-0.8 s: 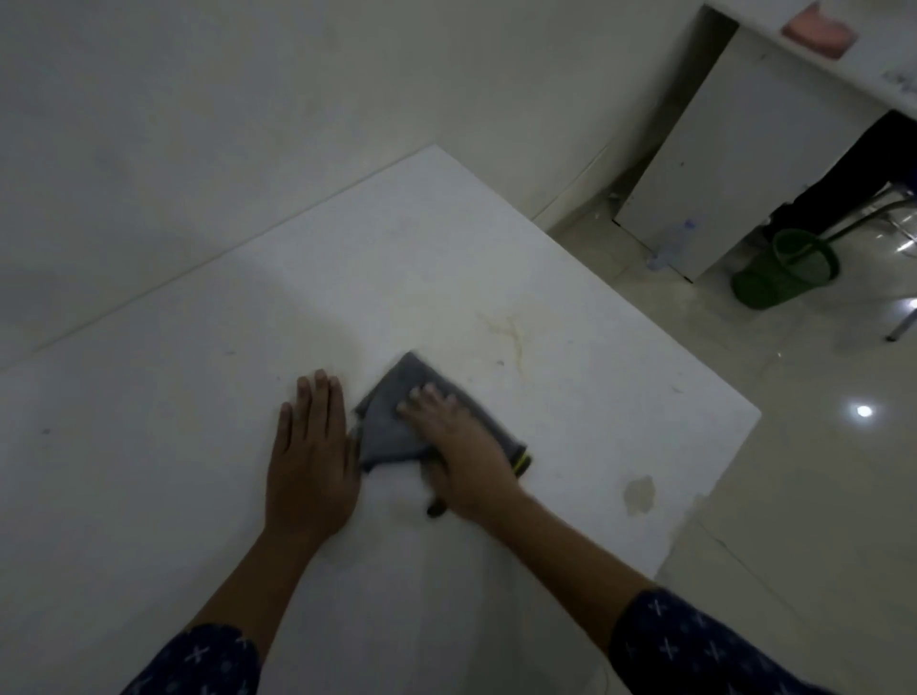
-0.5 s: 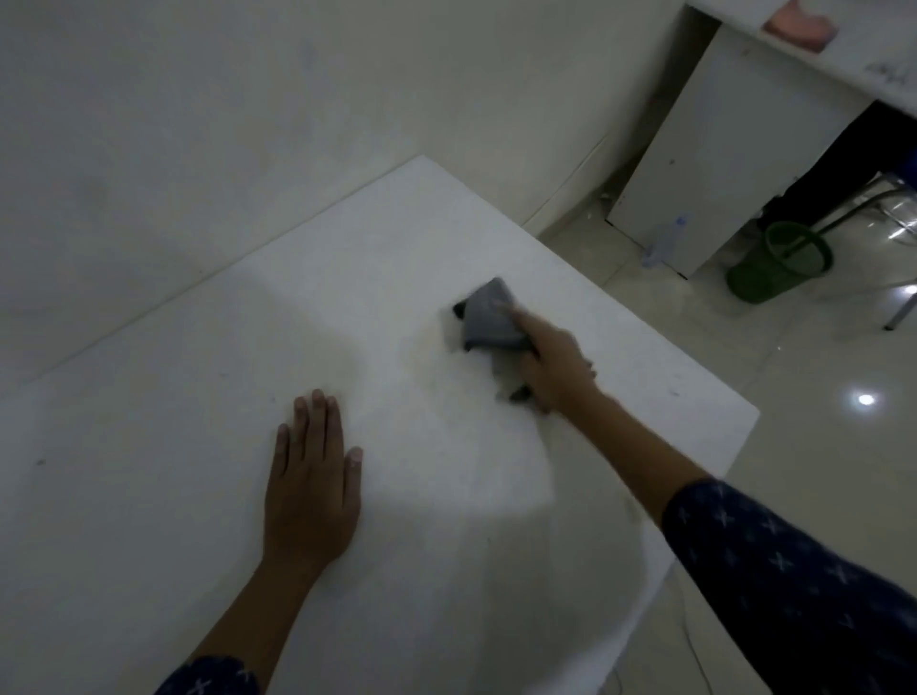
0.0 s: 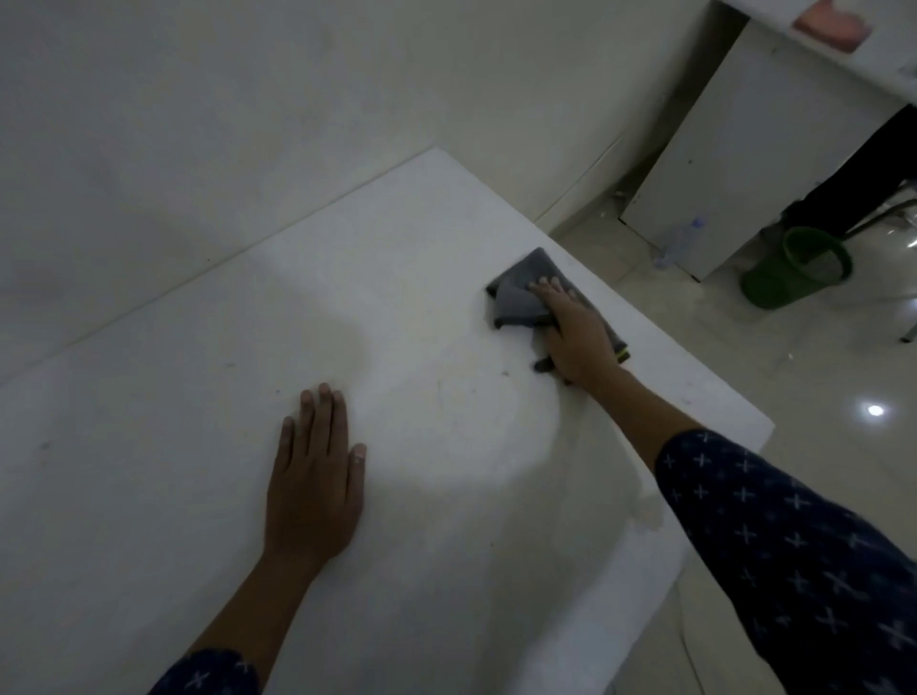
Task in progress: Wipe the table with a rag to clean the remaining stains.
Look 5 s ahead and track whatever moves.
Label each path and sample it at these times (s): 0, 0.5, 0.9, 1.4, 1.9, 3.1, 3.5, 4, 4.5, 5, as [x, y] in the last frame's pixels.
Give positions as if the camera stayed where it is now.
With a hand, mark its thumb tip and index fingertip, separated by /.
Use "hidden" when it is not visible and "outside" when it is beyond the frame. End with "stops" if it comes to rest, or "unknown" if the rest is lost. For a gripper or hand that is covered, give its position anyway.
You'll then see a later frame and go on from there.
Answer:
gray rag with yellow trim: [547, 301] [364, 319] [302, 306] [489, 237] [539, 262] [578, 285] [649, 299] [609, 299] [380, 355] [486, 203]
left hand: [356, 447]/[329, 397] [340, 440]/[301, 404] [336, 439]/[304, 398] [340, 439]/[310, 397] [448, 363]/[422, 323] [444, 360]/[421, 318] [447, 360]/[422, 320] [434, 363]/[403, 327] [325, 355]/[287, 328] [327, 355]/[296, 326]
right hand: [545, 321]/[533, 286] [377, 348]/[347, 309] [306, 316]/[280, 276] [466, 275]/[475, 230] [521, 282]/[524, 241] [578, 316]/[579, 268] [638, 306]/[643, 280] [587, 319]/[600, 279] [392, 382]/[338, 349] [460, 226]/[458, 208]

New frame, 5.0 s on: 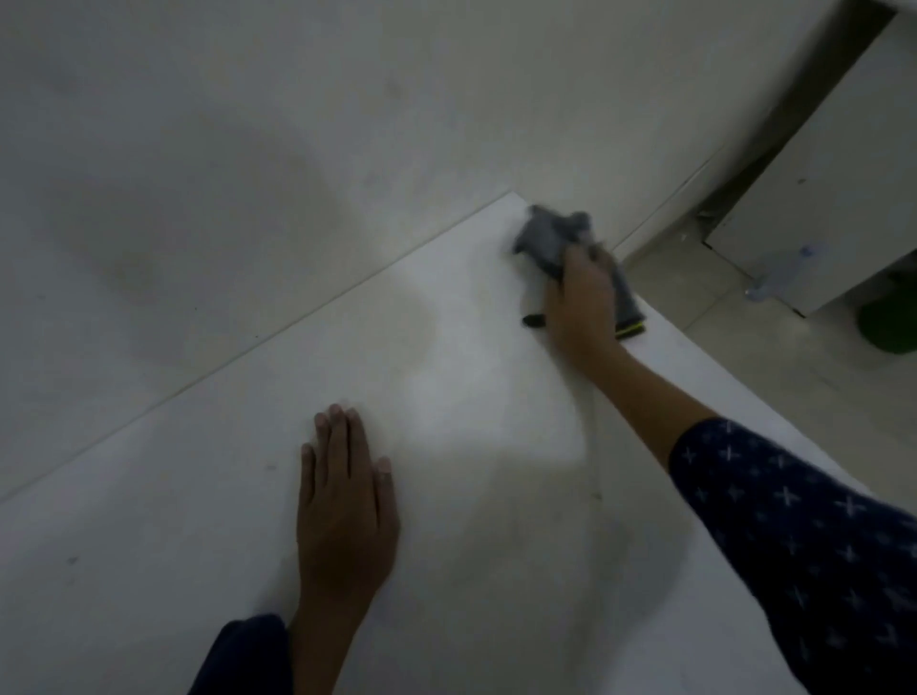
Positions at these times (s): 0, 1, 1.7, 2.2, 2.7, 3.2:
gray rag with yellow trim: [573, 264] [492, 307] hidden hidden hidden outside
left hand: [379, 462]/[345, 419] [328, 489]/[300, 439] unknown
right hand: [539, 291]/[537, 268] [515, 335]/[481, 282] unknown

